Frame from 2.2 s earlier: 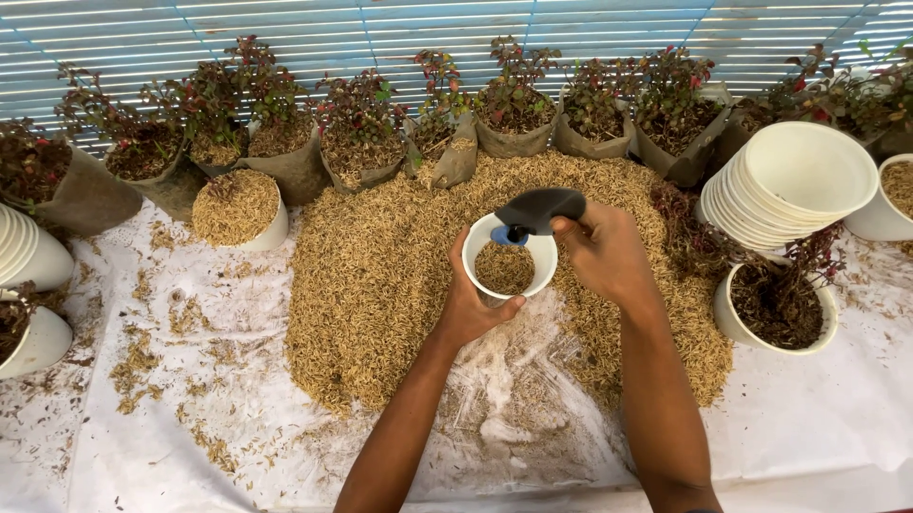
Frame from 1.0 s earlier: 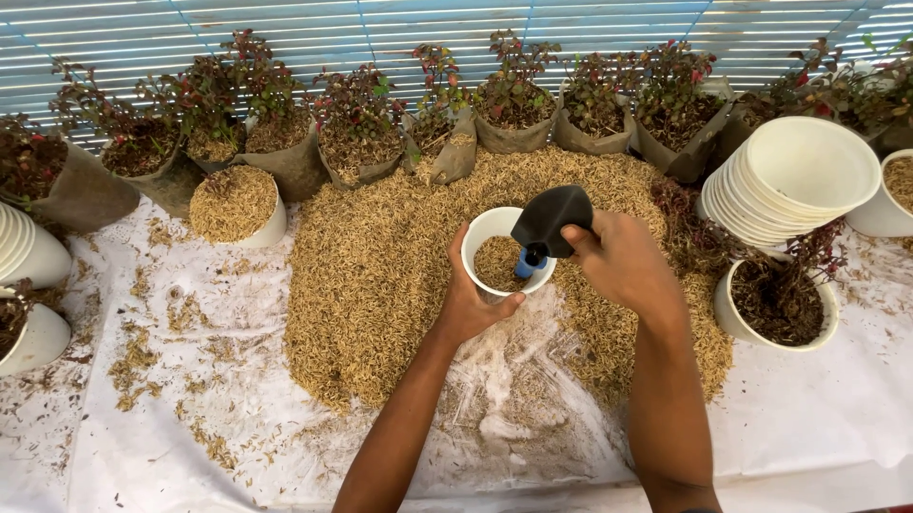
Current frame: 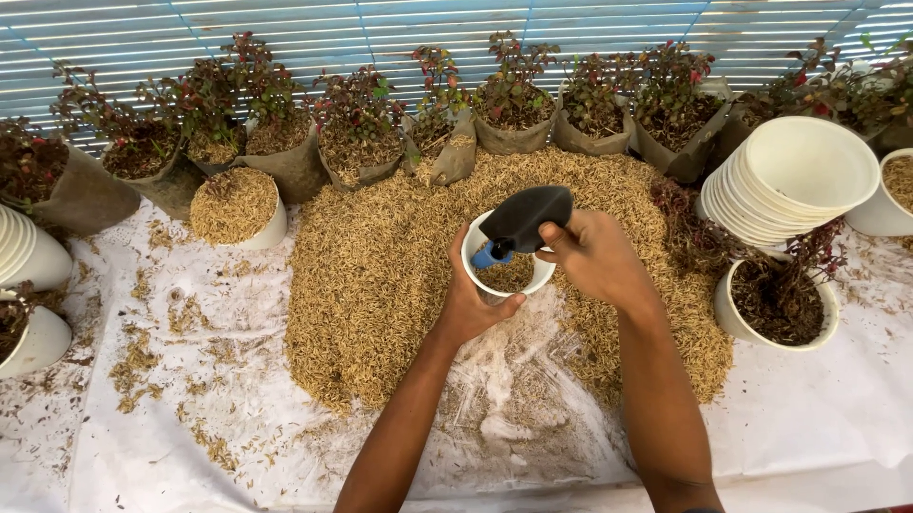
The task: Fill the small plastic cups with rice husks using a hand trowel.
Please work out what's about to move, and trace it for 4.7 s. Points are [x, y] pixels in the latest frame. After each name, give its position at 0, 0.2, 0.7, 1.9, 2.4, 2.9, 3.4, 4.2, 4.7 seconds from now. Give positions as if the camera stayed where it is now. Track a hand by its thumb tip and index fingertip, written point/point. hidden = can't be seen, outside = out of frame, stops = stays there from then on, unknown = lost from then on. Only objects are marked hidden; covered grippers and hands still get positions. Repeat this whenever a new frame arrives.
hand trowel with black blade and blue handle: [519, 228] [521, 223] [526, 216] [554, 223] [540, 219] [533, 216] [540, 228] [559, 217] [537, 219]
right hand: [551, 231]/[532, 231] [554, 226]/[537, 230] [558, 217]/[541, 222] [577, 222]/[576, 230] [573, 216]/[559, 219] [562, 215]/[549, 218] [570, 224]/[556, 225] [585, 212]/[576, 224] [566, 216]/[552, 221]

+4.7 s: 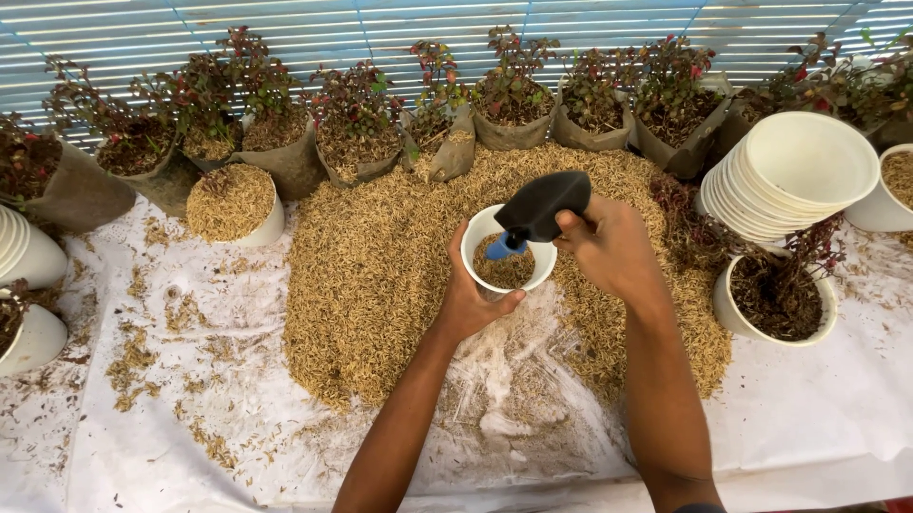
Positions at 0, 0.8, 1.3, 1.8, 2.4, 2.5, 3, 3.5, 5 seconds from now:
hand trowel with black blade and blue handle: [535, 217] [551, 209] [535, 217] [530, 212] [516, 225] [515, 228] [533, 239] [555, 226] [538, 210]
right hand: [564, 214]/[551, 219] [579, 210]/[572, 225] [567, 221]/[553, 226] [561, 214]/[548, 219] [546, 221]/[529, 224] [544, 232]/[528, 231] [568, 241]/[549, 240] [583, 224]/[570, 226] [567, 207]/[561, 222]

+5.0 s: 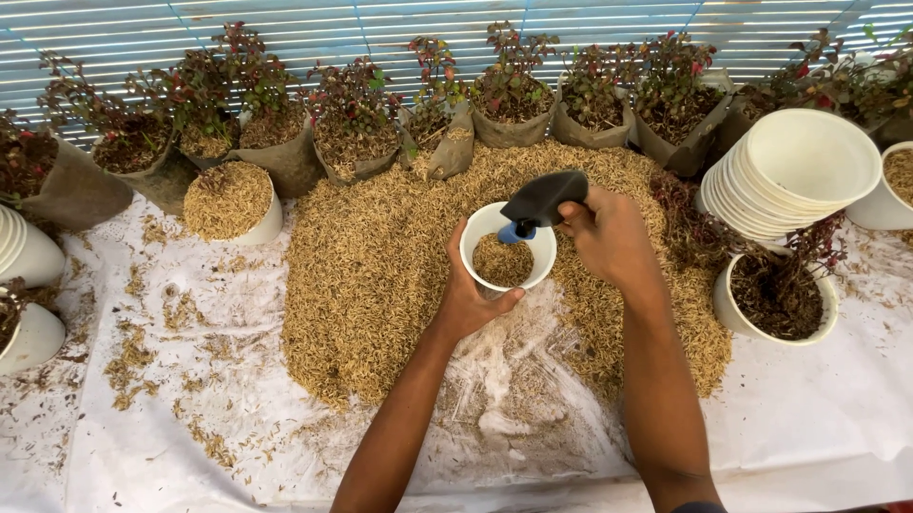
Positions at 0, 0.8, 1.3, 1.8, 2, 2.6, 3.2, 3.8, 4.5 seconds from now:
hand trowel with black blade and blue handle: [536, 208] [514, 220] [530, 233] [545, 210] [544, 210] [522, 221] [538, 208] [545, 221] [535, 208]
right hand: [566, 205]/[559, 220] [542, 221]/[527, 223] [563, 234]/[545, 233] [578, 212]/[561, 210] [575, 213]/[559, 214] [559, 216]/[542, 216] [569, 207]/[554, 214] [576, 219]/[563, 230] [563, 208]/[545, 213]

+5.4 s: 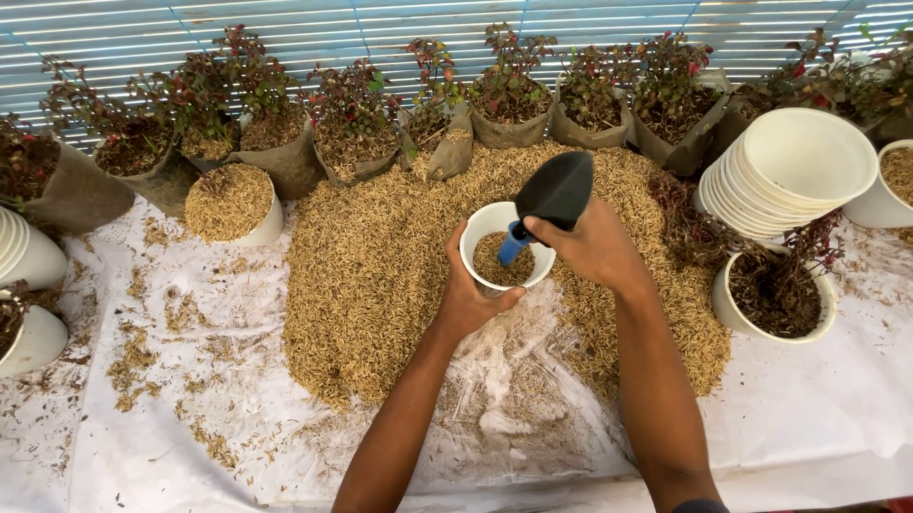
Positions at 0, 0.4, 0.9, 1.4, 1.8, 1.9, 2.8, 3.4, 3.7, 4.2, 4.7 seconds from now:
hand trowel with black blade and blue handle: [545, 205] [590, 189] [596, 187] [582, 191] [609, 250] [618, 264] [579, 306] [609, 270] [572, 250] [595, 333] [581, 304]
right hand: [536, 221]/[531, 216] [566, 201]/[573, 193] [573, 190]/[580, 163] [589, 181]/[579, 167] [622, 276]/[602, 246] [631, 298]/[615, 266] [587, 343]/[587, 319] [628, 310]/[629, 279] [595, 292]/[593, 257] [616, 370]/[604, 344] [588, 327]/[590, 303]

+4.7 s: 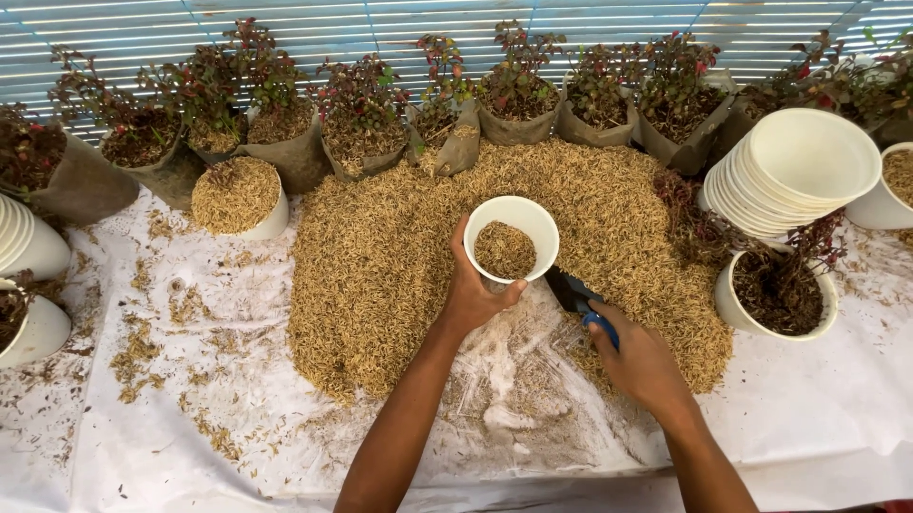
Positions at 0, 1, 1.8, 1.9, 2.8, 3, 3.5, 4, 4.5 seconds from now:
hand trowel with black blade and blue handle: [582, 304] [572, 170] [546, 175] [519, 203] [551, 192] [553, 190] [543, 197] [561, 193] [554, 202]
right hand: [589, 326]/[592, 302] [603, 206]/[592, 183] [504, 218]/[513, 187] [501, 221]/[504, 198] [557, 204]/[552, 210] [561, 197]/[554, 203] [546, 203]/[535, 207] [570, 200]/[565, 211] [568, 216]/[563, 228]

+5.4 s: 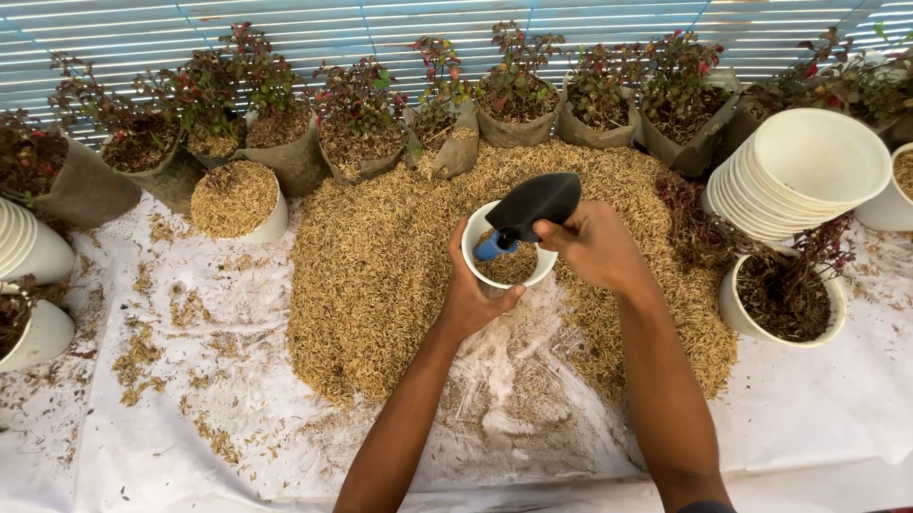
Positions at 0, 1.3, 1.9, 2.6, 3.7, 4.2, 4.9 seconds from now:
hand trowel with black blade and blue handle: [525, 215] [528, 216] [544, 214] [537, 211] [525, 214] [527, 209] [533, 207]
right hand: [539, 230]/[530, 232] [552, 225]/[538, 226] [571, 220]/[558, 227] [562, 224]/[554, 234] [546, 226]/[531, 229] [548, 217]/[524, 220] [559, 213]/[541, 217]

